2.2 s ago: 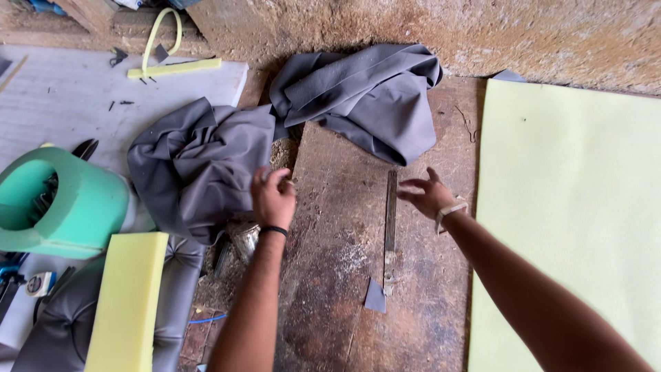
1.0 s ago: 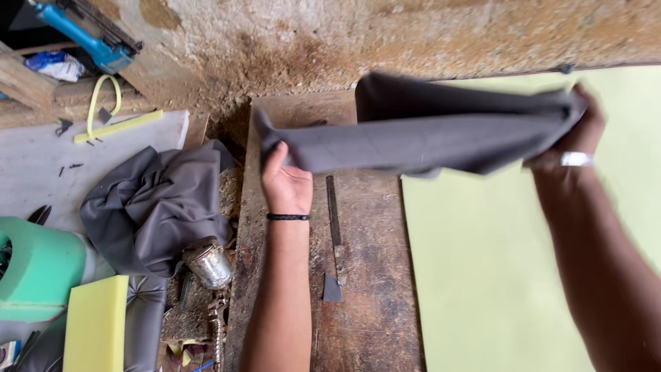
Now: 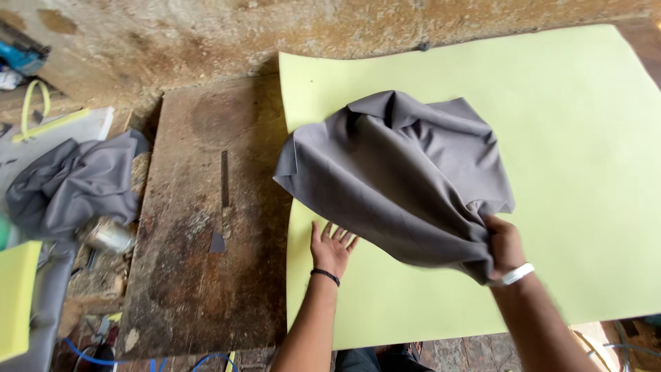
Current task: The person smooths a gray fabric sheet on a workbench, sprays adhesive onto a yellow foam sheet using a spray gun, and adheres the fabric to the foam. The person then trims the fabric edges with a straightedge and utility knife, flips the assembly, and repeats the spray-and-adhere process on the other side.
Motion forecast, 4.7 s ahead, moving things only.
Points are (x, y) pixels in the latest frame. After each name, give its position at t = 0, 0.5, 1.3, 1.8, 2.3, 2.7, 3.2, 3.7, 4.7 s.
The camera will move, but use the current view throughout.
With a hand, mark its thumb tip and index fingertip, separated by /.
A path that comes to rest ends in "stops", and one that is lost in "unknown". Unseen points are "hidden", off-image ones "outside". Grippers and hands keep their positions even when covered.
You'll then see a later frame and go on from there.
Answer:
gray fabric sheet with diamond markings: (403, 181) (430, 193) (422, 203) (417, 202) (417, 205) (429, 214) (426, 213) (419, 205) (410, 180)
left hand: (314, 223)/(332, 220) (355, 196)/(350, 196) (322, 285)/(328, 281) (312, 262)/(310, 256) (328, 266)/(307, 277) (314, 282)/(311, 279) (313, 289)/(303, 292) (312, 289)/(302, 295) (309, 168)/(301, 169)
right hand: (482, 218)/(459, 214) (512, 252)/(510, 249) (523, 222)/(530, 223) (547, 247)/(542, 244) (534, 271)/(538, 269) (563, 267)/(561, 267) (568, 267)/(557, 267) (548, 272)/(558, 274) (488, 160)/(499, 152)

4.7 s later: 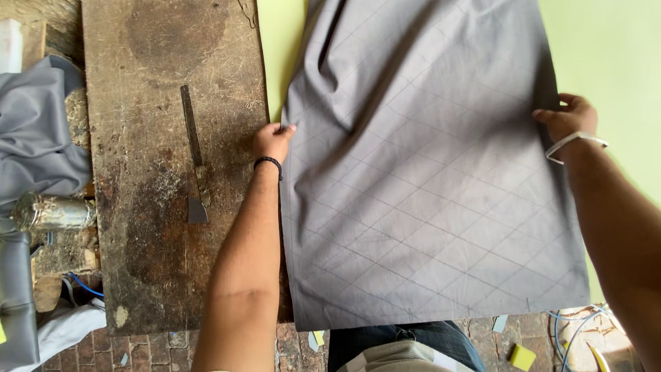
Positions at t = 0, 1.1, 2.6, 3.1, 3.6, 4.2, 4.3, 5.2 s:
gray fabric sheet with diamond markings: (429, 145) (386, 141) (432, 146) (425, 136) (406, 119) (409, 116) (411, 113) (412, 136)
left hand: (292, 128)/(282, 128) (470, 227)/(457, 187) (318, 16)/(314, 9) (307, 19)/(305, 15) outside outside outside (423, 30)/outside
right hand: (539, 114)/(557, 100) (560, 229)/(573, 219) (377, 104)/(391, 68) (363, 77)/(375, 49) outside outside outside outside

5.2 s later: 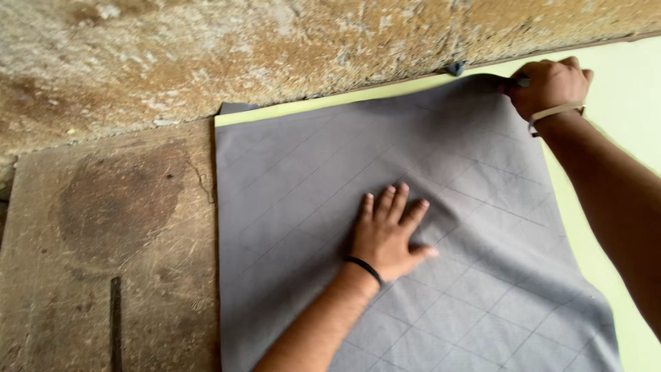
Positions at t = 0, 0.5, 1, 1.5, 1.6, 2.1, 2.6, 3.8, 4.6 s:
gray fabric sheet with diamond markings: (413, 279) (344, 319) stops
long flat metal blade: (116, 336) (116, 336) (116, 336) (116, 336) (116, 336) (116, 336) (116, 336) (164, 363) (584, 216)
left hand: (433, 242)/(420, 190) (411, 145)/(393, 115) (277, 158)/(245, 135) (277, 169)/(245, 148) (341, 237)/(313, 203) outside outside outside (553, 300)/(526, 251)
right hand: (500, 86)/(517, 85) (427, 197)/(428, 155) (442, 130)/(462, 93) (443, 229)/(477, 193) (480, 260)/(528, 234) outside outside outside (606, 288)/(600, 276)

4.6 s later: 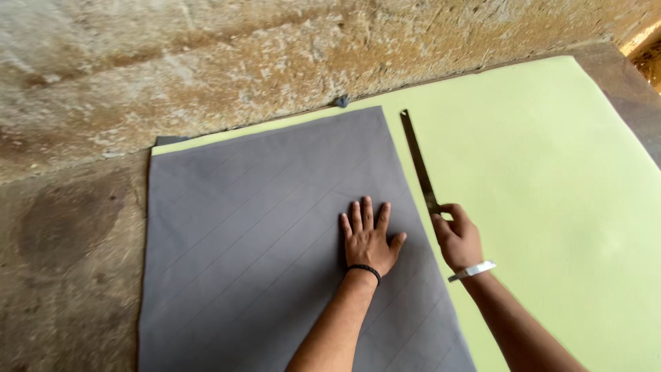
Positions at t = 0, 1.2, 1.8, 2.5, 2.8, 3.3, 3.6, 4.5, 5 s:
gray fabric sheet with diamond markings: (294, 274) (294, 274) (294, 274) (294, 274) (294, 274) (294, 274) (294, 274) (311, 319) (323, 339)
long flat metal blade: (421, 170) (406, 189) (449, 296) outside outside outside outside (497, 345) (466, 203)
large yellow foam sheet: (527, 212) (527, 212) (527, 212) (527, 212) (527, 212) (494, 252) (581, 252) outside outside
rectangular yellow foam panel: hidden hidden hidden hidden hidden (464, 237) (464, 237) (360, 249) (324, 242)
left hand: (402, 232)/(383, 200) (395, 187)/(382, 162) (451, 348)/(432, 307) outside outside outside outside outside outside
right hand: (436, 217)/(438, 212) (427, 234)/(424, 214) (476, 366)/(472, 340) outside outside outside outside outside (442, 296)/(429, 293)

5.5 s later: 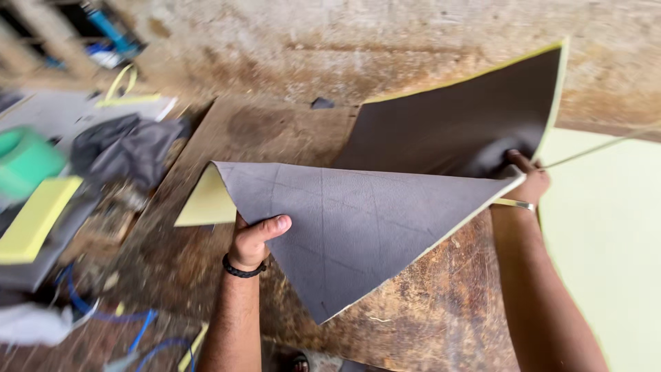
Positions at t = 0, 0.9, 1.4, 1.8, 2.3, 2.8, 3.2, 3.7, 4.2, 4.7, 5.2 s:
gray fabric sheet with diamond markings: (382, 191) (347, 213) stops
long flat metal blade: (594, 150) (414, 309) (503, 274) (489, 202) (479, 187) (480, 247) (478, 298) outside (502, 347) outside outside
rectangular yellow foam panel: (210, 202) (298, 203) stops
narrow yellow foam strip: hidden hidden hidden hidden hidden (484, 246) (484, 246) (484, 246) (484, 246) (542, 291) outside
left hand: (282, 220)/(285, 198) (251, 223)/(239, 204) (425, 244)/(423, 216) (481, 184)/(479, 167) (481, 172)/(483, 156) (489, 170)/(491, 152) (478, 315)/(478, 282) (505, 350)/(504, 316) outside/(510, 351) outside/(501, 354) outside/(491, 359)
right hand: (509, 154)/(517, 148) (386, 348)/(392, 340) (480, 306)/(492, 297) (493, 230)/(502, 217) (485, 207)/(490, 195) (482, 276)/(490, 258) (481, 328)/(489, 310) outside outside outside outside

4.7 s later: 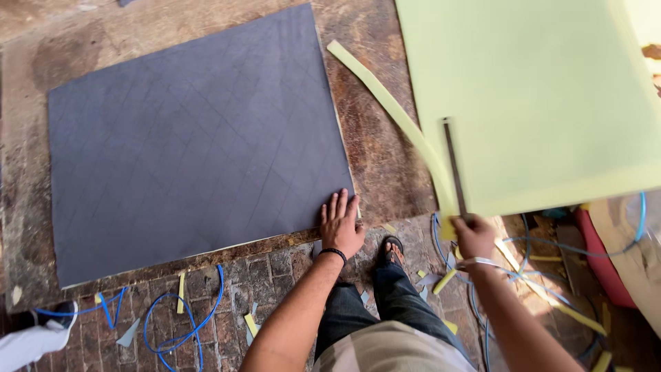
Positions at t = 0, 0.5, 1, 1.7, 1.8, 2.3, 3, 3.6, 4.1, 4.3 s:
gray fabric sheet with diamond markings: (201, 150) (201, 150) (201, 150) (248, 148) (248, 148) (262, 144) (287, 148) (272, 127) stops
long flat metal blade: (454, 174) (555, 222) (304, 144) (274, 141) (274, 141) (274, 141) hidden hidden hidden hidden
narrow yellow foam strip: (410, 126) (558, 316) hidden hidden hidden hidden hidden hidden hidden hidden
left hand: (357, 229)/(354, 195) (360, 233)/(350, 203) (248, 240)/(230, 225) (90, 253)/(74, 255) (86, 253)/(81, 254) (241, 190)/(240, 184) (273, 236)/(270, 233) outside/(244, 357) (172, 305)/(182, 265) (121, 265)/(144, 243)
right hand: (454, 218)/(456, 221) (522, 264)/(530, 261) (310, 189)/(324, 160) (199, 196)/(204, 185) (198, 194)/(203, 185) (250, 155)/(258, 152) (272, 163)/(283, 128) outside (158, 270)/(161, 259) (105, 213)/(121, 208)

